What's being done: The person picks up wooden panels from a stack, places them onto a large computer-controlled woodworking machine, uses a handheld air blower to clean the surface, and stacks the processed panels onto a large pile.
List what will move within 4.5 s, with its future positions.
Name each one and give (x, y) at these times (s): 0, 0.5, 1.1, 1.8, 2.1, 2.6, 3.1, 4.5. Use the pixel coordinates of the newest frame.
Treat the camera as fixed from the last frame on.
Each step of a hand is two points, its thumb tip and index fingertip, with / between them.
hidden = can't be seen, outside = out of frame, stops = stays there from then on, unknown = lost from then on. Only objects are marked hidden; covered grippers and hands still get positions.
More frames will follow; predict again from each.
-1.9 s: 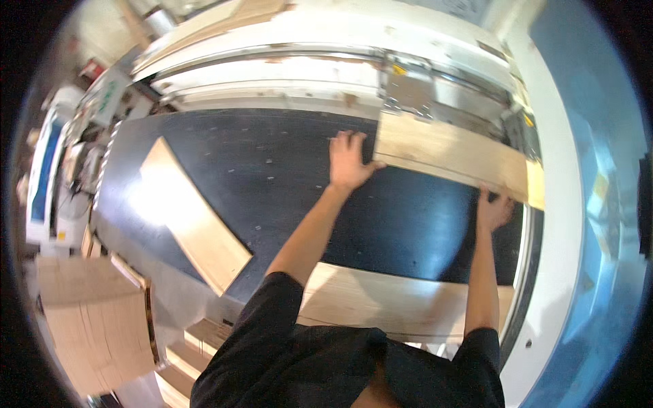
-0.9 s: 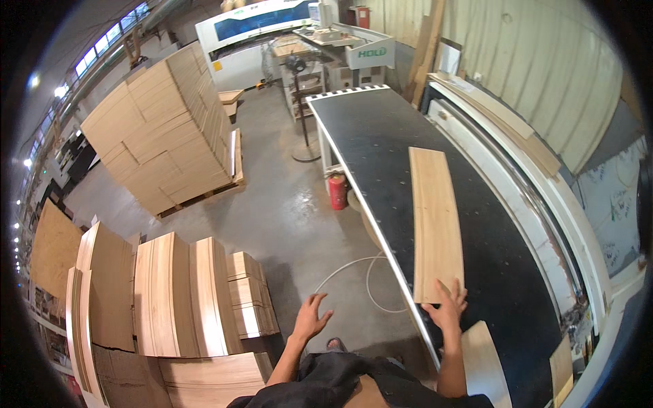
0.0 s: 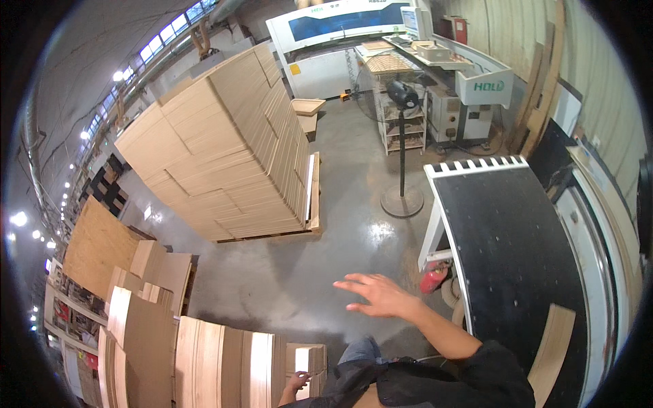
black air blow gun with coiled hose: hidden hidden (343, 32) (343, 32) (343, 32) (343, 32) (343, 32) (360, 50)
left hand: (310, 373)/(308, 375) (296, 283)/(296, 285) (312, 151)/(313, 151) (296, 40)/(297, 38) (307, 34)/(308, 34) (315, 29)/(316, 30) (333, 28)/(334, 29) (358, 50)/(358, 51)
right hand: (352, 306)/(341, 281) (414, 284)/(415, 287) (360, 167)/(360, 172) (371, 154)/(370, 158) (363, 132)/(362, 135) (356, 89)/(357, 91) (350, 66)/(351, 67) (368, 53)/(369, 55)

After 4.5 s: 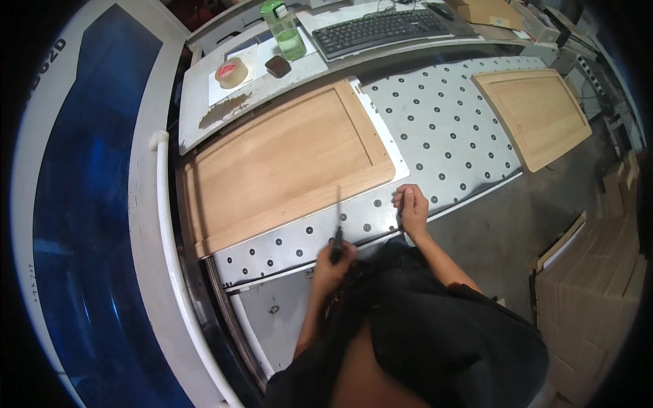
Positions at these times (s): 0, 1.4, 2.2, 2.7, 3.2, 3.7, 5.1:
wooden cabinet door panel: (286, 166) (308, 163) (320, 161) stops
black air blow gun with coiled hose: (337, 245) (350, 213) (343, 260) (265, 274) (336, 230) (271, 255) (253, 328)
white backing board: (382, 133) (409, 100) (430, 87) (429, 86) (427, 86) (423, 83) (419, 82)
left hand: (355, 250)/(352, 251) (366, 216)/(364, 218) (357, 270)/(361, 263) (275, 269)/(280, 269) (349, 238)/(352, 232) (288, 255)/(290, 250) (264, 323)/(264, 319)
right hand: (406, 188)/(397, 190) (407, 144)/(406, 122) (436, 119)/(438, 102) stops

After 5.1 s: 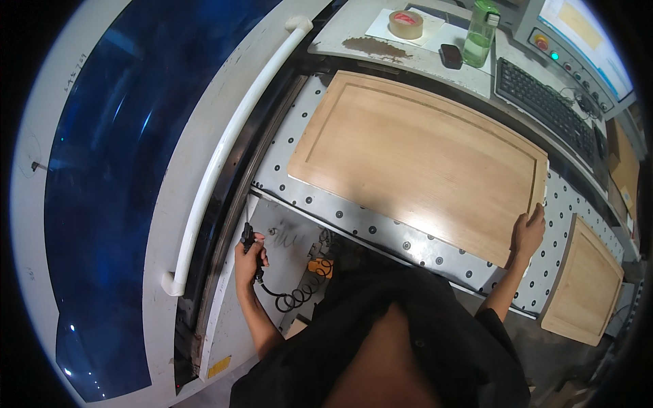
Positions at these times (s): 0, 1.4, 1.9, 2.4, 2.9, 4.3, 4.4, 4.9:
wooden cabinet door panel: (423, 163) (456, 172) (449, 179) (467, 198) (548, 268) (587, 295) stops
black air blow gun with coiled hose: (248, 237) (175, 197) hidden hidden hidden (196, 204) stops
white backing board: (547, 184) (431, 172) stops
left hand: (261, 241)/(264, 237) (183, 184)/(171, 188) (310, 143)/(295, 130) (315, 152)/(312, 147) (426, 221)/(423, 208) (548, 306)/(558, 285) stops
right hand: (527, 215)/(539, 204) (520, 219)/(537, 213) (505, 243)/(517, 251) (520, 265)/(528, 273) (567, 320)/(573, 323) (576, 327)/(574, 335) stops

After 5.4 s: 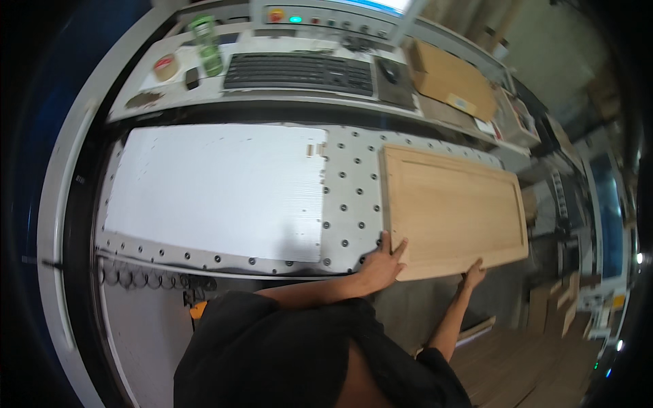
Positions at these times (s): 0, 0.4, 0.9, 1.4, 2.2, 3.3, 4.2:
white backing board: (219, 189) (219, 189) (181, 190) (151, 179) (133, 187) stops
left hand: (402, 265)/(403, 240) (324, 231)/(320, 207) (196, 215)/(175, 199) (151, 193)/(138, 179) (178, 243)/(161, 239) (306, 385)/(307, 383) (339, 395)/(342, 392)
right hand: (479, 257)/(478, 262) (470, 244)/(481, 244) (292, 234)/(296, 211) (295, 227)/(296, 207) (225, 262)/(212, 246) (227, 247)/(209, 239) (241, 354)/(242, 351)

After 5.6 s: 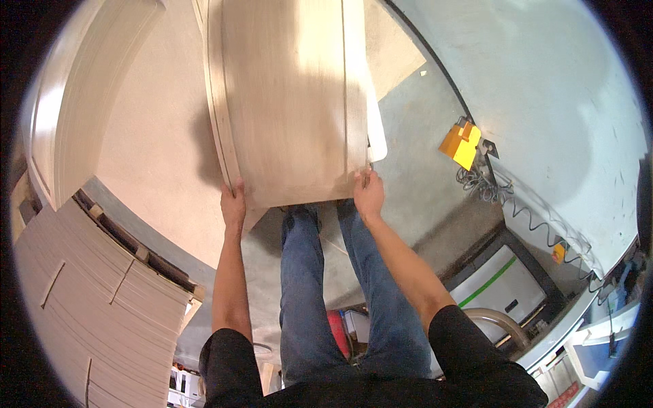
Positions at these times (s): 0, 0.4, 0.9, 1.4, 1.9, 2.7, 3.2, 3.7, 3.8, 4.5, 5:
wooden cabinet door panel: (291, 87) (306, 103) (396, 172) (449, 346) hidden outside (522, 387) (543, 348) (545, 340) (547, 330) (557, 319)
left hand: (242, 179)/(232, 183) (249, 226)/(243, 225) (281, 294)/(283, 288) (265, 374)/(261, 322) unknown
right hand: (357, 175)/(367, 172) (396, 153)/(396, 159) (462, 128)/(457, 142) (502, 343)/(478, 334) outside outside (478, 403)/(481, 392) (528, 357)/(530, 344) (544, 352)/(545, 338) (496, 370)/(495, 373) (517, 357)/(512, 359)

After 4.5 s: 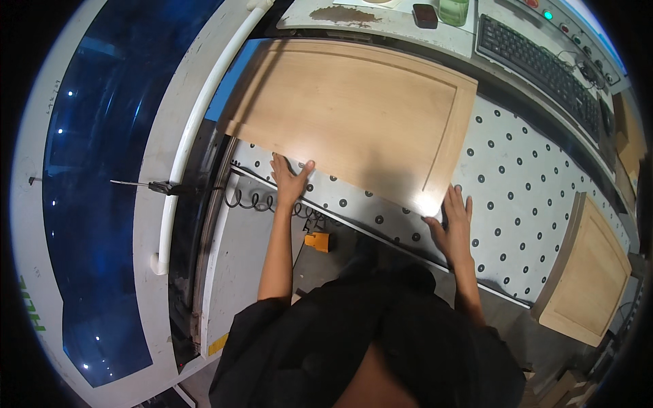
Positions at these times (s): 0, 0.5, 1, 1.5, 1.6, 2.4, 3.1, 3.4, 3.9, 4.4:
wooden cabinet door panel: (352, 117) (323, 96) (305, 96) (316, 100) (313, 99) (333, 87) (334, 81) (332, 82) (340, 102) (336, 90)
white backing board: hidden hidden (418, 110) (417, 123) (416, 119) (421, 105) (422, 95) (422, 98) (422, 120) (425, 153)
left hand: (314, 164)/(277, 151) (296, 142)/(264, 134) (284, 136)/(257, 131) (275, 134)/(250, 122) (275, 135)/(252, 121) (273, 141)/(244, 128) (272, 143)/(243, 130) (274, 141)/(244, 130) (277, 132)/(252, 121) (272, 121)/(251, 114)
right hand: (426, 219)/(449, 186) (398, 187)/(420, 160) (383, 179)/(405, 154) (403, 190)/(418, 155) (402, 190)/(417, 157) (384, 187)/(406, 152) (381, 185)/(404, 153) (384, 187)/(406, 155) (382, 177)/(407, 148) (394, 261)/(409, 246)

